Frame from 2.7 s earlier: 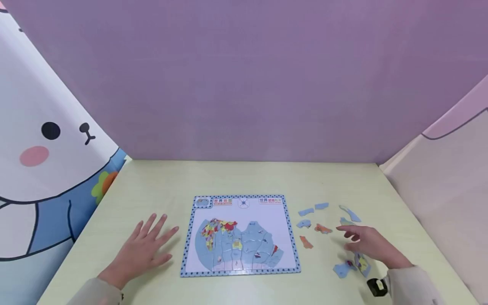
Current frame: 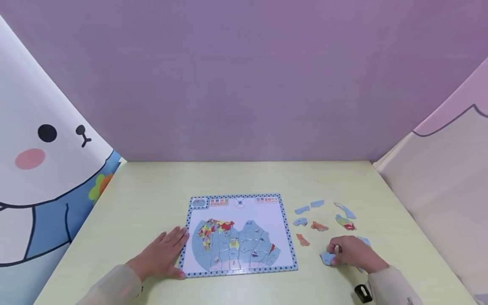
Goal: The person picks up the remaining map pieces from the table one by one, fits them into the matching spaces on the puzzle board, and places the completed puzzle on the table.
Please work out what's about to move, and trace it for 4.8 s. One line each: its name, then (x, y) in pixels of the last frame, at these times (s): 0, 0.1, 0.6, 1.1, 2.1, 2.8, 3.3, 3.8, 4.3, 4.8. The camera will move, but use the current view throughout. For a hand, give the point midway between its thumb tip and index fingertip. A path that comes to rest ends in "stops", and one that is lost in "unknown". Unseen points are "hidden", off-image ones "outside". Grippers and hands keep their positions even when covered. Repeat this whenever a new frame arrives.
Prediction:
light blue ocean puzzle piece with dark red tip: (329, 258) (328, 257) (320, 254) (303, 237) (265, 218) (245, 217) (241, 220) stops
right hand: (329, 260) (329, 259) (323, 250) (306, 231) (272, 211) (251, 210) (245, 212) stops

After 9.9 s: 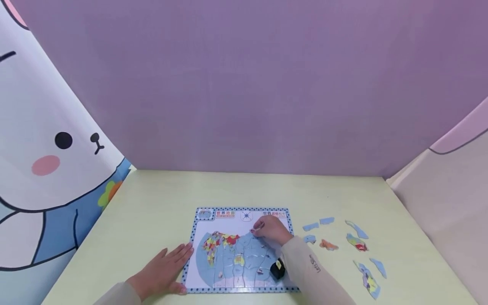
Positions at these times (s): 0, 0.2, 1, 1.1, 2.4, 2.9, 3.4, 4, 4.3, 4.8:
blue and yellow South America puzzle piece: (368, 280) (368, 280) hidden hidden hidden hidden (360, 279) (347, 274) (335, 268) (321, 262)
right hand: (252, 232) (255, 233) (313, 242) (318, 244) unknown

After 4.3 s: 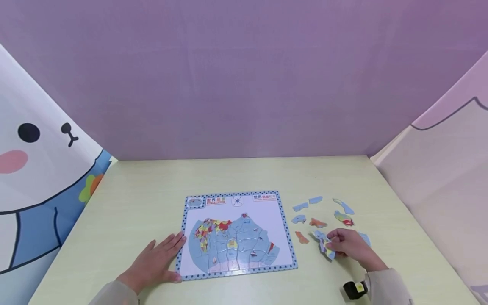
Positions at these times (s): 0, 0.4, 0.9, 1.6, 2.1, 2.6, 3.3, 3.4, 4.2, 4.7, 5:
blue and yellow South America puzzle piece: (325, 244) (311, 240) (300, 239) (288, 237) (281, 234) (279, 235) (276, 234) stops
right hand: (326, 244) (314, 239) (303, 238) (292, 235) (285, 234) (284, 233) (280, 232) stops

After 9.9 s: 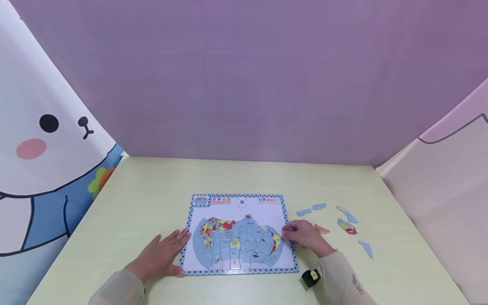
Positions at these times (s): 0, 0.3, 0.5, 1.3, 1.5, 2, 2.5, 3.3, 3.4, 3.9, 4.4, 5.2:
right hand: (281, 234) (286, 233) (290, 234) (304, 236) (310, 233) (330, 229) (341, 229) (349, 226) (351, 225) (354, 225) (349, 225) (344, 227)

